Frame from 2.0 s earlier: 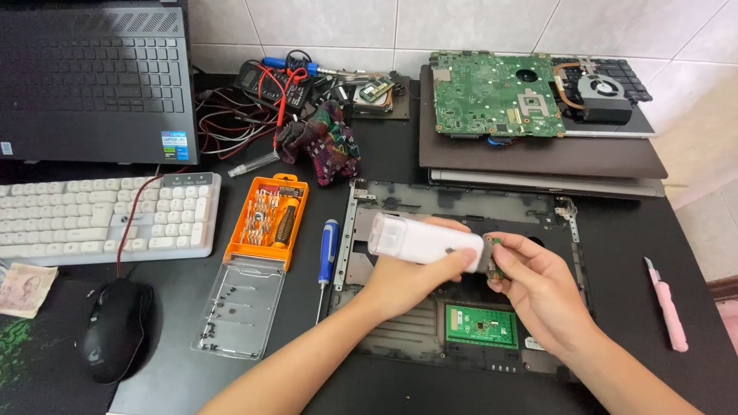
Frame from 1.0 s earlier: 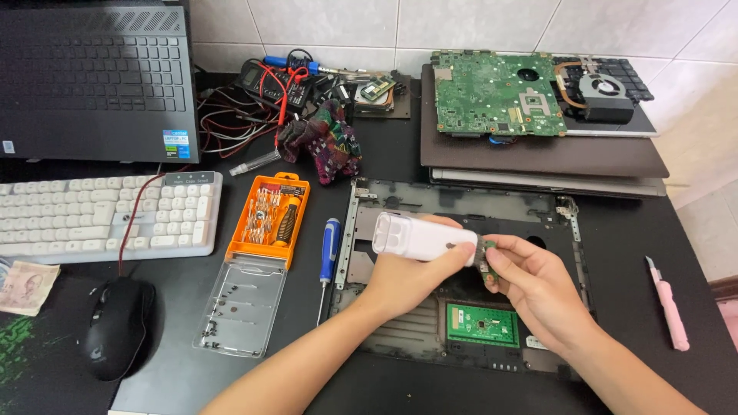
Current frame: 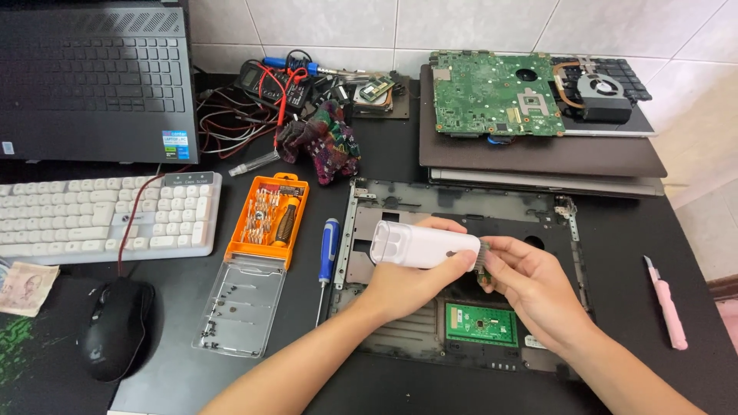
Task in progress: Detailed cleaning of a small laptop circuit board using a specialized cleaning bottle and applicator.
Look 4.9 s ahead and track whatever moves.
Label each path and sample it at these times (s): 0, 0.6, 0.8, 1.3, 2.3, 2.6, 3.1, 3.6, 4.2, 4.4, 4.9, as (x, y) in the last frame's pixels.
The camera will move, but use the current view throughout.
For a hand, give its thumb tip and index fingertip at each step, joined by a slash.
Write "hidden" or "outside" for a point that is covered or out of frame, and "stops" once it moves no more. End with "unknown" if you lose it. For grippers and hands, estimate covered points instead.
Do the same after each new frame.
left hand: (469, 256)/(464, 239) (464, 245)/(461, 232) (467, 247)/(462, 234) (466, 248)/(460, 234) (463, 245)/(459, 235) (464, 248)/(457, 234) (462, 244)/(457, 232) (461, 242)/(455, 231) (473, 259)/(470, 238) (464, 248)/(457, 228) (465, 249)/(461, 233)
right hand: (487, 255)/(472, 243) (489, 254)/(480, 246) (491, 254)/(482, 247) (490, 255)/(480, 246) (493, 252)/(484, 246) stops

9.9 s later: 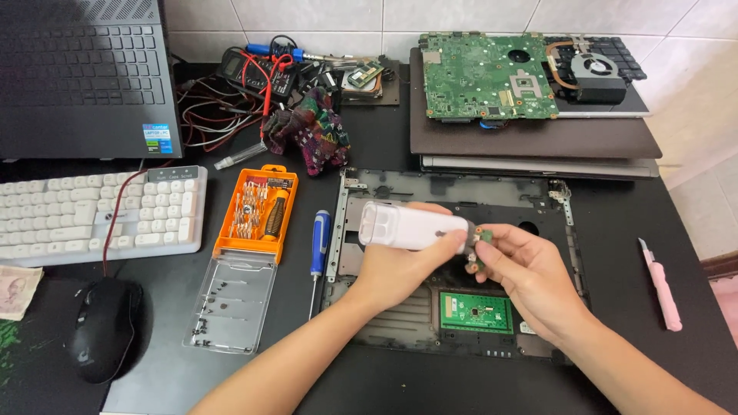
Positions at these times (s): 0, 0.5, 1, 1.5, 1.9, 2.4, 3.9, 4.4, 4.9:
white cleaning brush: (415, 228) (409, 226) (411, 228) (413, 229) (429, 247) (416, 235) (418, 231) (417, 233) (423, 235)
small green port circuit board: (477, 250) (471, 254) (477, 252) (469, 245) (480, 234) (467, 258) (472, 250) (471, 256) (479, 239)
left hand: (464, 241)/(451, 221) (455, 229)/(439, 214) (450, 228)/(438, 215) (455, 233)/(445, 219) (474, 265)/(467, 251) (460, 239)/(455, 222) (464, 245)/(456, 227) (464, 248)/(457, 228) (465, 256)/(461, 241)

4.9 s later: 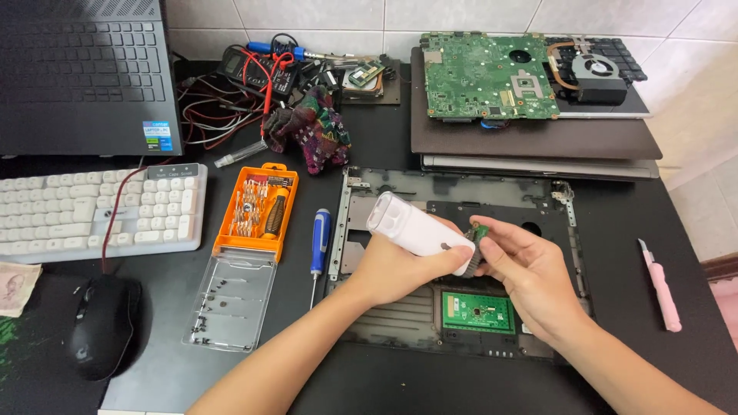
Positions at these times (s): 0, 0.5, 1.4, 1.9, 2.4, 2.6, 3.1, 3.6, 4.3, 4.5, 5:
white cleaning brush: (423, 234) (419, 231) (424, 238) (420, 234) (410, 224) (423, 236) stops
small green port circuit board: (479, 239) (470, 254) (475, 242) (473, 250) (469, 252) (479, 242) (476, 245) stops
left hand: (465, 255)/(460, 241) (464, 249)/(459, 229) (467, 260)/(462, 249) (462, 244)/(455, 233) (450, 229)/(442, 213) (467, 252)/(464, 247) (463, 248)/(456, 237) (462, 248)/(456, 240) (462, 254)/(456, 240) (459, 249)/(456, 239) (460, 248)/(459, 237)
right hand: (485, 243)/(477, 221) (475, 249)/(468, 223) (481, 245)/(471, 224) (478, 248)/(466, 227) (478, 249)/(468, 225) (484, 242)/(469, 224) (477, 247)/(463, 230) (478, 246)/(463, 230) (478, 240)/(469, 225) (476, 241)/(466, 224) (474, 245)/(464, 229)

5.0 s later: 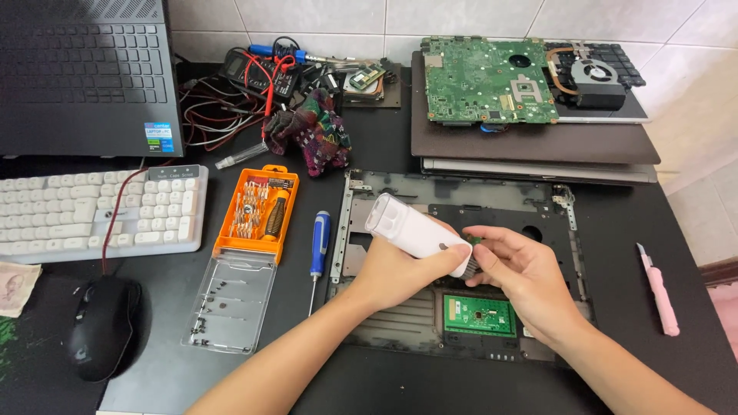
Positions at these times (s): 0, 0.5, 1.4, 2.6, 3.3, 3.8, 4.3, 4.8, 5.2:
small green port circuit board: (473, 246) (475, 244) (475, 253) (467, 262) (466, 263) (464, 262) (463, 264) (473, 256) (476, 247)

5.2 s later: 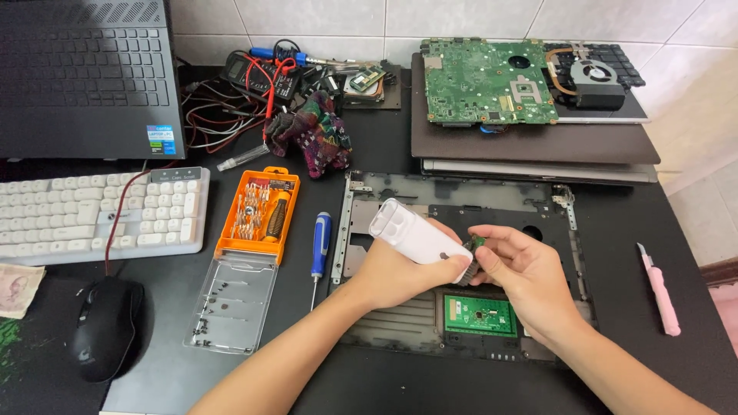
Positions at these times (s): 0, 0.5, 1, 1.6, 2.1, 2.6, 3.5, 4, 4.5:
small green port circuit board: (476, 248) (476, 248) (472, 257) (475, 252) (473, 256) (467, 263) (473, 251) (476, 251) (472, 261)
left hand: (463, 263)/(461, 246) (463, 260)/(462, 245) (465, 260)/(460, 242) (466, 262)/(461, 247) (466, 263)/(460, 245) (467, 254)/(459, 237) (467, 273)/(461, 273) (464, 265)/(459, 253) (464, 256)/(457, 242)

